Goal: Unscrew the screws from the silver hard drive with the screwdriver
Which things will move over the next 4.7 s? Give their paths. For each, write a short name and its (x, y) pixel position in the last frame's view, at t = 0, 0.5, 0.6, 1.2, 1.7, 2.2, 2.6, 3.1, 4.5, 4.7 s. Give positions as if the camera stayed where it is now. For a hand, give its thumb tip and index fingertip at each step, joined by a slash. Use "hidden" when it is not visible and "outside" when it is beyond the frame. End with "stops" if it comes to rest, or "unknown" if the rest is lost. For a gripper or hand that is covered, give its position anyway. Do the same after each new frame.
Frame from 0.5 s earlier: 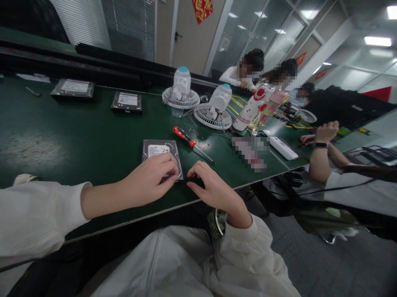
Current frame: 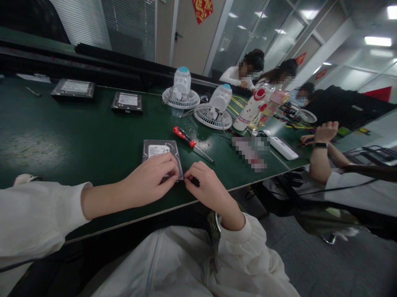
left hand: (176, 176)/(175, 180) (178, 179)/(178, 178) (177, 179)/(178, 178) (177, 179)/(177, 179) (176, 178)/(177, 178) (177, 178)/(177, 179) (177, 178)/(177, 179) (176, 178)/(177, 178) (177, 196)/(180, 194) (174, 198)/(186, 191)
right hand: (187, 179)/(185, 184) (182, 176)/(182, 180) (181, 177)/(181, 180) (183, 177)/(184, 181) (182, 176)/(185, 180) (183, 176)/(185, 181) (183, 175)/(186, 181) (181, 175)/(183, 180) (185, 138)/(190, 133) (180, 143)/(188, 137)

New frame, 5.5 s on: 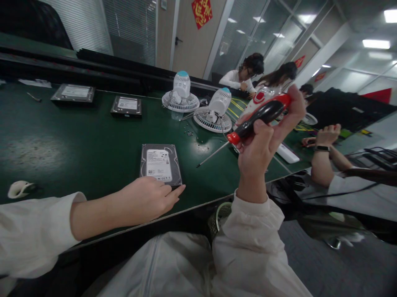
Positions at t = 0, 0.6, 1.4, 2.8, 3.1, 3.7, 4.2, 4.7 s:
red and black screwdriver: (198, 145) (224, 140) (204, 136) (198, 134) (199, 134) (192, 135) (198, 136) (198, 134)

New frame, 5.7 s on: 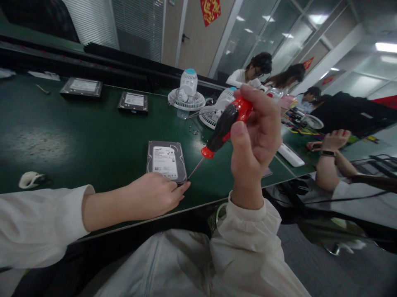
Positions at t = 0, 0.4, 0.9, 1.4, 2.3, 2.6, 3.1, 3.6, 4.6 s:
right hand: (237, 130)/(245, 90) (245, 133)/(252, 91) (243, 130)/(251, 87) (241, 132)/(252, 88) (240, 134)/(251, 91) (232, 134)/(250, 87) (239, 132)/(248, 84) (228, 133)/(249, 88) (232, 132)/(252, 86)

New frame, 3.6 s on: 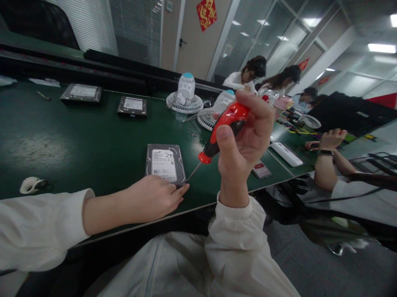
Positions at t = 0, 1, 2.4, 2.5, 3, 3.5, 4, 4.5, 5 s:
right hand: (223, 136)/(241, 93) (227, 134)/(244, 91) (229, 137)/(250, 94) (227, 137)/(250, 94) (235, 137)/(247, 89) (235, 136)/(249, 96) (232, 135)/(244, 96) (234, 136)/(250, 92) (229, 140)/(246, 97)

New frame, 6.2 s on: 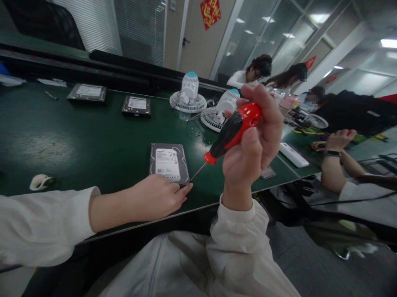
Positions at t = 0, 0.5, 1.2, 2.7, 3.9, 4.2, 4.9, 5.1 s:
right hand: (243, 138)/(255, 94) (235, 136)/(259, 90) (239, 137)/(257, 96) (236, 141)/(260, 97) (237, 141)/(258, 95) (238, 138)/(258, 97) (242, 135)/(261, 94) (249, 140)/(261, 92)

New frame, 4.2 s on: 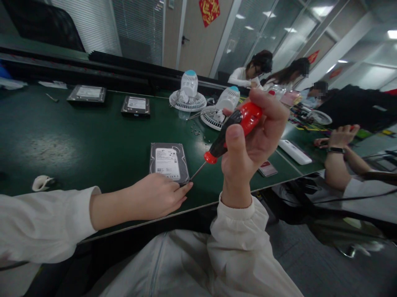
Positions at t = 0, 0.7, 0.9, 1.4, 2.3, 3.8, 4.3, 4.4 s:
right hand: (235, 135)/(255, 93) (239, 133)/(257, 90) (247, 137)/(257, 88) (242, 135)/(260, 89) (232, 134)/(257, 92) (233, 130)/(252, 94) (240, 128)/(256, 94) (250, 130)/(260, 87)

